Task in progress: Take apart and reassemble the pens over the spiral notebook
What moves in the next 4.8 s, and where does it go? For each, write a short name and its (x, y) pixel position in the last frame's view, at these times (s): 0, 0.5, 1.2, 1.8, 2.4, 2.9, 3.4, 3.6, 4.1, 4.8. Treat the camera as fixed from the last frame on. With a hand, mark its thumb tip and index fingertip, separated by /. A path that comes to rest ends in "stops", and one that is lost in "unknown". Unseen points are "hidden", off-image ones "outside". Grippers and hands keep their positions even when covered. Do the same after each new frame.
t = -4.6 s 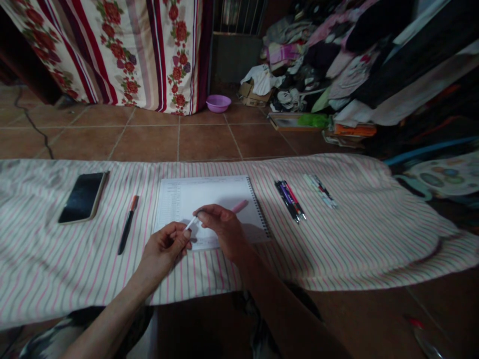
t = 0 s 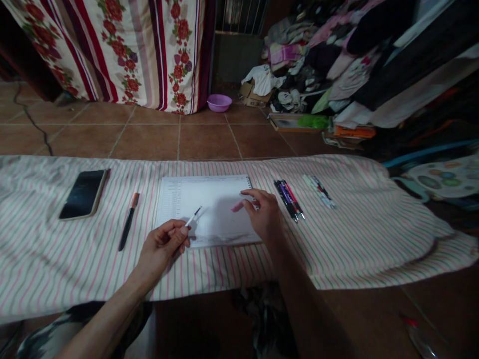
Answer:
pink pen front barrel: (238, 206) (236, 207) (232, 204) (221, 207) (220, 208) (219, 210) (212, 213) (203, 221) (201, 216) (200, 215)
right hand: (245, 199)/(241, 194) (237, 207)/(235, 204) (228, 204)/(227, 202) (220, 206)/(219, 206) (220, 207)/(219, 209) (218, 209)/(217, 210) (210, 215)/(210, 216) (203, 222)/(203, 222) (193, 223)/(198, 225) (191, 221)/(199, 223)

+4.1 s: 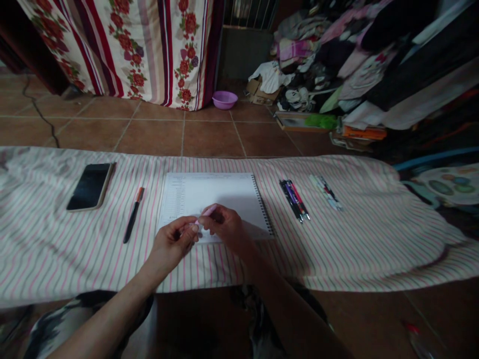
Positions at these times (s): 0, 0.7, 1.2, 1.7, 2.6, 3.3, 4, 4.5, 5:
right hand: (198, 219)/(203, 221) (196, 217)/(204, 219) (198, 214)/(197, 213) (198, 217)/(193, 210) (192, 221)/(197, 218) (198, 216)/(194, 208) (197, 218)/(196, 215) (201, 214)/(197, 208) (210, 208)/(205, 205)

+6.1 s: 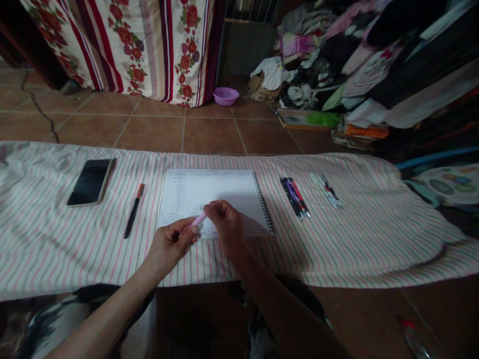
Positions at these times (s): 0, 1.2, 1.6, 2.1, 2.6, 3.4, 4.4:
right hand: (204, 207)/(207, 210) (205, 207)/(207, 209) (211, 206)/(204, 200) (206, 208)/(205, 209) (203, 209)/(204, 211) (209, 205)/(201, 205) (208, 205)/(201, 204)

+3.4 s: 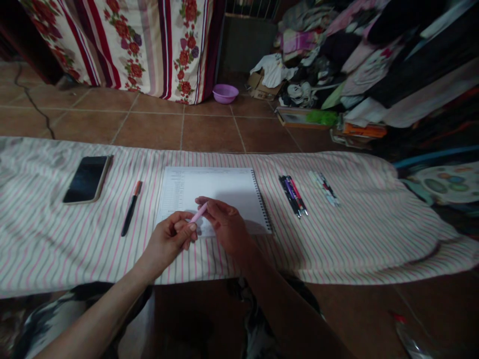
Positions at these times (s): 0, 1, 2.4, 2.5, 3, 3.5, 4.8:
pink pen body with white refill: (192, 220) (193, 222) (209, 212) (210, 211) (214, 215) (216, 220) (214, 223)
left hand: (199, 224)/(196, 220) (201, 225)/(198, 226) (193, 224)/(205, 212) (195, 230)/(206, 213) (204, 241)/(212, 219) (214, 251)/(218, 235) (202, 269)/(204, 240)
right hand: (208, 203)/(201, 203) (207, 202)/(200, 201) (222, 192)/(221, 191) (224, 191)/(223, 190) (222, 190)/(220, 191) (220, 192)/(214, 193) (198, 216)/(193, 208)

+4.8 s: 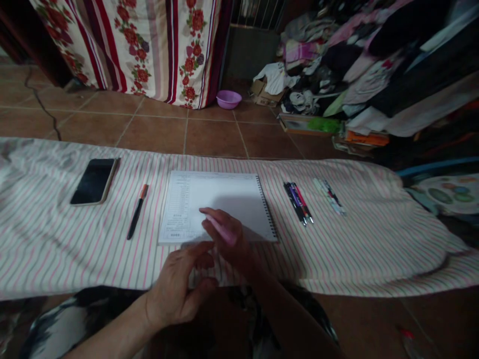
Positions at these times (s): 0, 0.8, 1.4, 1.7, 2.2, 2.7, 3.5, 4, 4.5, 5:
pink pen body with white refill: (221, 229) (211, 209) (212, 209) (209, 210) (273, 203) (369, 195) (339, 198) stops
black pen with orange cap: (138, 211) (138, 211) (138, 211) (138, 211) (138, 211) (138, 211) (138, 211) (138, 211) (138, 211) (139, 201)
left hand: (209, 277)/(213, 247) (198, 256)/(204, 246) (197, 255)/(203, 246) (197, 254)/(203, 246) (210, 252)/(212, 246) (215, 254)/(217, 248) (216, 251)/(219, 246) (212, 250)/(217, 246) (140, 200)/(139, 197) (145, 202)/(142, 198)
right hand: (205, 222)/(200, 213) (198, 213)/(194, 221) (199, 215)/(194, 223) (198, 215)/(194, 224) (258, 204)/(250, 201) (365, 204)/(365, 202) (346, 200)/(341, 198) (337, 186)/(330, 180) (206, 209)/(200, 202) (190, 216)/(181, 210)

